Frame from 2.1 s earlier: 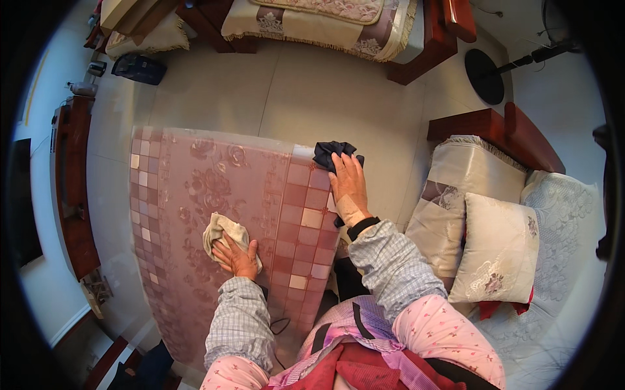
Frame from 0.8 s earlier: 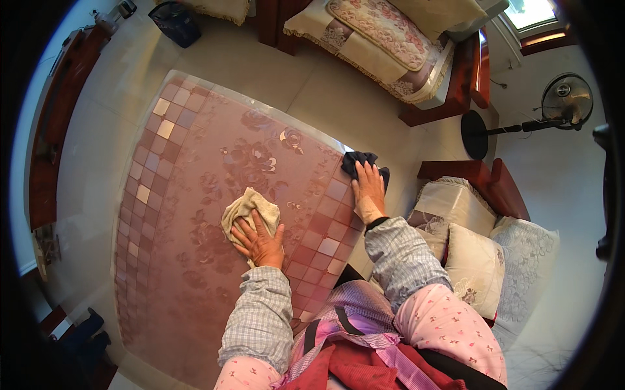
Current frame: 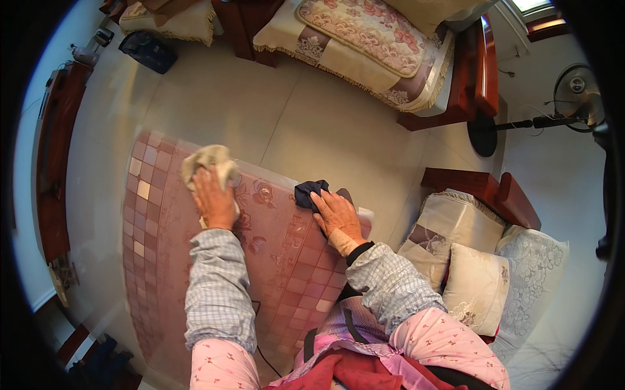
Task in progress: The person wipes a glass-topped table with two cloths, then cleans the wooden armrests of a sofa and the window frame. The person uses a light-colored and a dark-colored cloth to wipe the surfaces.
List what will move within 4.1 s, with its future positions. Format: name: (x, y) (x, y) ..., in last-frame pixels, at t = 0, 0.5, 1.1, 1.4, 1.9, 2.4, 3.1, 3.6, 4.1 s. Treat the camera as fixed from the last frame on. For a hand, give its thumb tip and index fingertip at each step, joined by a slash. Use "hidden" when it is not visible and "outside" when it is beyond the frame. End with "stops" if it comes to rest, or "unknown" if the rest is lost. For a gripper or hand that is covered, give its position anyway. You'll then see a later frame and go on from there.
cream cloth: (209, 166) (168, 142) (158, 139) (218, 185) (254, 246) (229, 316) (229, 310) (244, 354) (235, 358)
dark navy cloth: (316, 195) (322, 206) (318, 207) (314, 197) (300, 266) (329, 210) (292, 285) (318, 342) (342, 354)
left hand: (238, 189)/(220, 167) (184, 152)/(168, 142) (174, 149)/(161, 138) (245, 219)/(227, 194) (270, 278)/(259, 258) (253, 330)/(237, 319) (254, 321)/(237, 311) (255, 370)/(249, 360) (254, 370)/(239, 361)
right hand: (316, 216)/(314, 194) (318, 222)/(315, 199) (317, 222)/(314, 199) (315, 217)/(313, 195) (310, 297)/(297, 288) (326, 264)/(322, 252) (300, 331)/(291, 324) (323, 369)/(316, 367) (343, 374)/(343, 366)

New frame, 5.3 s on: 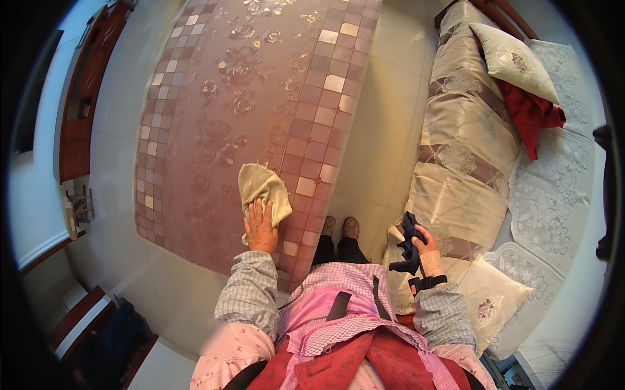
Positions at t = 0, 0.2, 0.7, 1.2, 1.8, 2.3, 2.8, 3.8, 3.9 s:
cream cloth: (264, 193) (258, 205) (247, 223) (243, 221) (228, 227) (214, 221) (209, 223) (216, 237) (216, 238)
dark navy cloth: (408, 242) (405, 245) (395, 258) (384, 274) (295, 235) (265, 233) stops
wooden folding stool with woven seat: hidden hidden hidden (351, 286) (351, 286) (351, 286) (332, 308) hidden hidden
left hand: (274, 227)/(270, 202) (268, 239)/(264, 214) (266, 247)/(251, 224) (258, 243)/(246, 222) (225, 243)/(223, 226) (228, 239)/(209, 214) (220, 244)/(202, 218) (224, 260)/(218, 237) (224, 260)/(218, 238)
right hand: (412, 240)/(413, 226) (409, 242)/(411, 228) (399, 257)/(402, 244) (392, 270)/(393, 259) (302, 255)/(311, 235) (329, 326)/(332, 321) (326, 309)/(330, 307) (292, 298)/(296, 298) (293, 298)/(296, 298)

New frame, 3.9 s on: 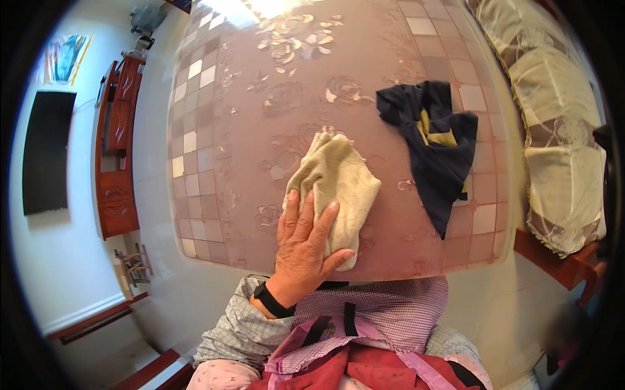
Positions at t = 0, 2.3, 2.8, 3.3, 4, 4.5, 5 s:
cream cloth: (334, 190) (242, 267) (242, 267) (242, 267) (295, 208) (202, 212) (204, 209)
dark navy cloth: (434, 141) (434, 141) (434, 141) (434, 141) (402, 149) (446, 191) (454, 211)

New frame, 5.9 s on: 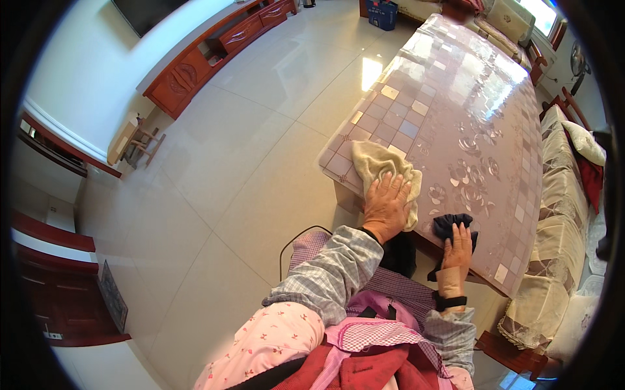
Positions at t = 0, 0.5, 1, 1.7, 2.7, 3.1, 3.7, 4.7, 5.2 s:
cream cloth: (387, 175) (340, 150) (339, 150) (356, 169) (345, 157) stops
dark navy cloth: (453, 231) (475, 229) (475, 241) (499, 237) (508, 226) (488, 216) (490, 188) (481, 241) (522, 250)
left hand: (404, 199)/(403, 178) (345, 157)/(332, 139) (342, 156)/(331, 138) (380, 185)/(377, 167) (359, 166)/(355, 150) (366, 167)/(361, 153) stops
right hand: (451, 245)/(458, 229) (466, 241)/(475, 231) (469, 253)/(476, 239) (495, 245)/(500, 233) (491, 240)/(498, 229) (479, 242)/(482, 223) (487, 209)/(485, 194) (480, 263)/(481, 246) (510, 263)/(518, 252)

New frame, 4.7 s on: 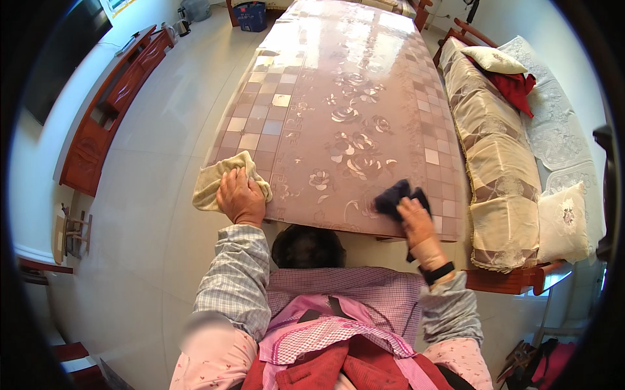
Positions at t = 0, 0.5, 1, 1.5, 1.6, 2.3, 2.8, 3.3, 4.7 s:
cream cloth: (229, 181) (230, 181) (229, 180) (242, 185) (295, 183) (227, 148) (261, 139) (245, 150) (225, 170)
dark navy cloth: (399, 201) (453, 188) (452, 175) (406, 189) (405, 189) (405, 191) (408, 194) (408, 195) (317, 200)
left hand: (251, 180)/(242, 169) (250, 181)/(241, 169) (250, 179)/(242, 167) (274, 187)/(272, 178) (312, 201)/(314, 189) (243, 153)/(235, 138) (268, 151)/(263, 132) (252, 161)/(248, 142) (237, 178)/(230, 162)
right hand: (409, 221)/(403, 205) (448, 205)/(452, 191) (449, 191)/(453, 180) (402, 206)/(406, 192) (402, 205)/(406, 190) (401, 211)/(406, 194) (404, 214)/(409, 197) (403, 214)/(408, 197) (326, 223)/(323, 204)

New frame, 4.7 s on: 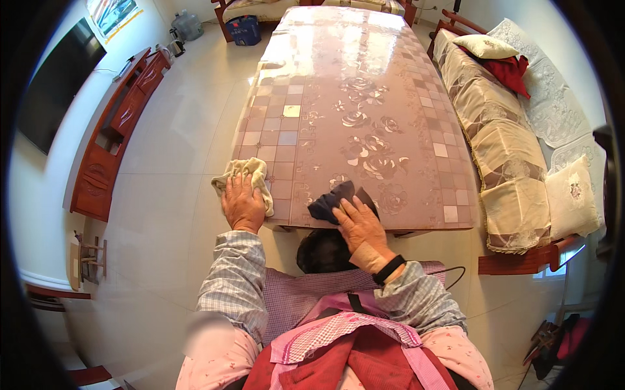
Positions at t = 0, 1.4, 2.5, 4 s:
cream cloth: (244, 183) (243, 191) (267, 180) (261, 142)
dark navy cloth: (338, 204) (407, 196) (378, 185) (284, 77)
left hand: (256, 190)/(247, 175) (255, 207)/(248, 190) (278, 196)/(275, 177) (274, 154)/(267, 137)
right hand: (348, 224)/(344, 206) (411, 216)/(409, 198) (371, 207)/(374, 186) (289, 90)/(283, 81)

